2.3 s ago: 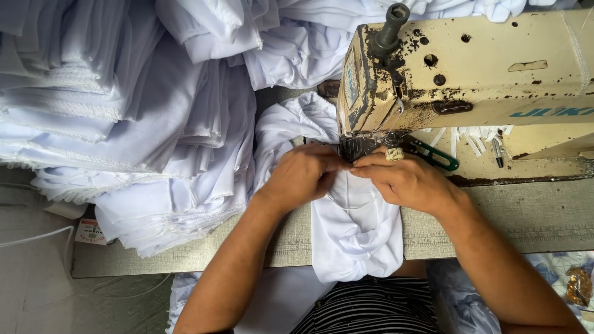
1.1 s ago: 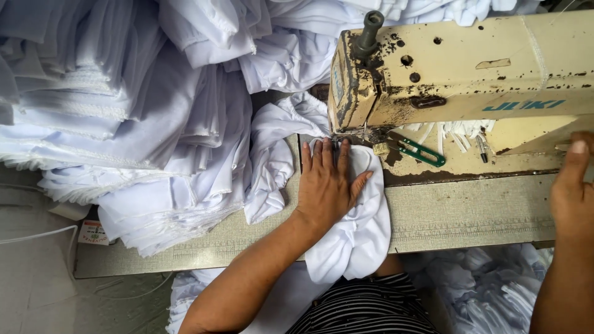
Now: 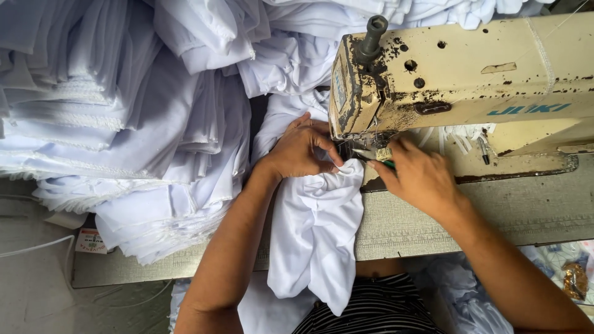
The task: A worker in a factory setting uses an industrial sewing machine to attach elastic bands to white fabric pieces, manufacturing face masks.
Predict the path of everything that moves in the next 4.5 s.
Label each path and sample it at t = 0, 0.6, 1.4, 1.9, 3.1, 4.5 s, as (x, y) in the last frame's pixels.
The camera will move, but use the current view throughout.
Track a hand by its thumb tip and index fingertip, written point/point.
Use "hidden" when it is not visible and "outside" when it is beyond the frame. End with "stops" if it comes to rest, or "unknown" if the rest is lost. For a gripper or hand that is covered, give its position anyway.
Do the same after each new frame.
white fabric mask piece: (316, 232) (315, 237) (281, 215) (296, 221) (291, 191) (293, 197)
green thread snips: (381, 161) (401, 156) (427, 158) stops
left hand: (338, 171)/(342, 162) (330, 209)/(328, 184) (338, 195)/(329, 183) (344, 294)/(362, 258) (303, 191)/(304, 182) (338, 220)/(332, 209)
right hand: (377, 161)/(389, 151) (381, 178)/(393, 144) (339, 268)/(344, 261) (365, 260)/(357, 226) (345, 183)/(334, 173) (354, 259)/(345, 250)

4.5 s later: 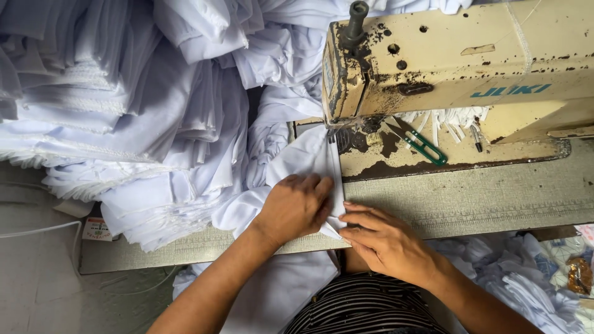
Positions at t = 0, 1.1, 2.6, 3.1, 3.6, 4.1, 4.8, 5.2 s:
white fabric mask piece: (290, 181) (289, 168) (288, 167) (288, 174) (293, 175) (290, 161) (288, 164) (283, 142)
left hand: (334, 203)/(328, 193) (343, 216)/(348, 196) (328, 176)/(334, 165) (330, 223)/(323, 212) (327, 200)/(341, 182) (315, 176)/(319, 167) (332, 184)/(336, 176) (308, 139)/(308, 127)
right hand: (349, 239)/(340, 231) (327, 228)/(330, 220) (345, 205)/(335, 202) (348, 200)/(334, 190) (346, 247)/(340, 238) (340, 191)/(334, 186) (344, 220)/(334, 216) (318, 183)/(310, 167)

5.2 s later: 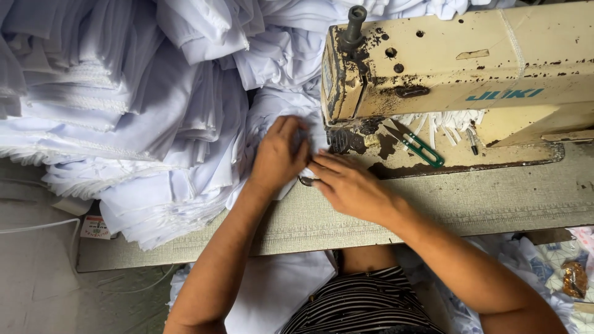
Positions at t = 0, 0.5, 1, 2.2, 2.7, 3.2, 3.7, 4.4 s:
white fabric mask piece: (283, 144) (275, 169) stops
white fabric mask piece: (283, 288) (278, 302) (273, 309) (275, 308) (274, 319) (296, 331) (330, 316) (365, 287)
left hand: (308, 142)/(308, 130) (251, 304)/(239, 300) outside (296, 282)/(302, 284) outside (195, 329)/(202, 321) outside (361, 302)/(358, 266)
right hand: (318, 185)/(310, 170) (333, 283)/(329, 268) (310, 317)/(301, 277) (312, 276)/(327, 273) (327, 325)/(319, 324) (384, 321)/(371, 310) outside/(348, 329) (376, 281)/(371, 276)

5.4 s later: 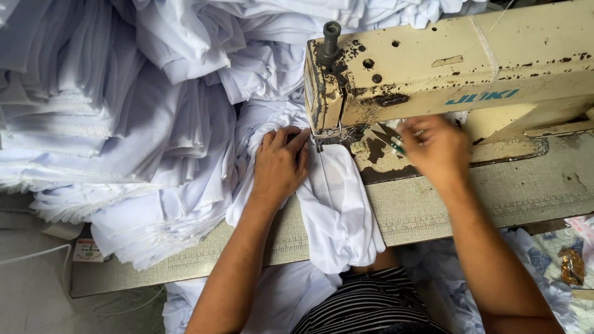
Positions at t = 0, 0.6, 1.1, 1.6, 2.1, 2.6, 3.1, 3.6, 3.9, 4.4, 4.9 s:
white fabric mask piece: (339, 206) (341, 213) (331, 210) (331, 210) (331, 210) (331, 210) (331, 210) (331, 208) (327, 204) stops
white elastic band: hidden (414, 138) (352, 238) (286, 211) (323, 261) (319, 259) (321, 175) (325, 186) (322, 183) (320, 172) (326, 174)
left hand: (306, 143)/(308, 131) (337, 251)/(337, 230) (289, 270)/(306, 254) (185, 240)/(189, 231) (323, 242)/(323, 215) (323, 236)/(323, 212) (315, 157)/(316, 154) (313, 167)/(313, 160) (312, 168)/(315, 160) (304, 156)/(310, 156) (313, 160)/(316, 155)
right hand: (398, 129)/(407, 128) (411, 165)/(409, 157) (419, 225)/(411, 215) (389, 193)/(386, 187) (334, 249)/(331, 243) (330, 238)/(325, 234) (325, 158)/(325, 158) (329, 166)/(333, 159) (333, 165)/(326, 166) (337, 155)/(322, 154) (366, 160)/(360, 153)

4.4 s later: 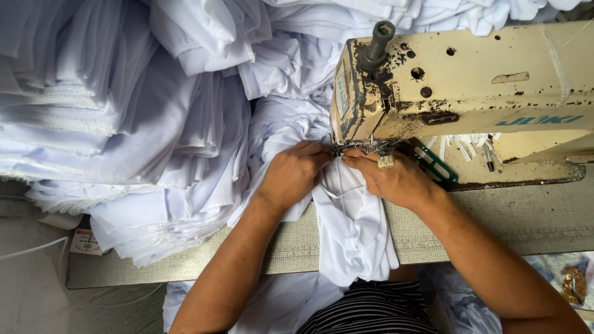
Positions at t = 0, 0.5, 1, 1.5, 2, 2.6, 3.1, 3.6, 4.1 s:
white fabric mask piece: (353, 221) (357, 225) (365, 226) (349, 238) (339, 232) (340, 242) (313, 215) (304, 220) (290, 216)
green thread snips: (432, 164) (432, 164) (432, 164) (431, 158) (378, 158) (408, 155) (422, 161) stops
left hand: (325, 162)/(331, 162) (336, 168)/(339, 163) (374, 190)/(352, 150) (345, 180)/(343, 166) (337, 173)/(346, 164) (338, 212)/(337, 180) (261, 244)/(270, 226) (359, 257)/(344, 252) (351, 245)/(329, 242)
right hand: (362, 164)/(344, 162) (393, 173)/(387, 165) (583, 180)/(567, 163) (427, 162)/(428, 144) (379, 165)/(393, 156) (393, 181)/(400, 149) (353, 245)/(351, 235) (368, 259)/(367, 260) (359, 268)/(354, 262)

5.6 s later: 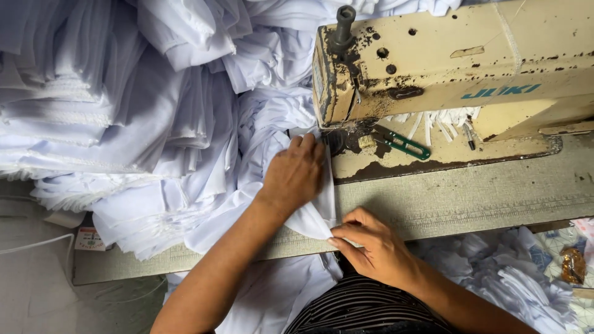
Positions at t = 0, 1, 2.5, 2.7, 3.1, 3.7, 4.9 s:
white fabric mask piece: (278, 199) (279, 191) (291, 202) (291, 202) (283, 190) (280, 179) (278, 187)
left hand: (330, 168)/(324, 153) (326, 199)/(326, 190) (341, 263)/(354, 237) (347, 267)/(341, 246) (327, 200)/(337, 188) (311, 209)/(309, 198) (319, 220)/(313, 214)
right hand: (334, 243)/(333, 234) (343, 232)/(334, 227) (353, 231)/(350, 192) (353, 239)/(342, 229) (341, 237)/(335, 230) (341, 179)/(328, 174) (334, 197)/(326, 196)

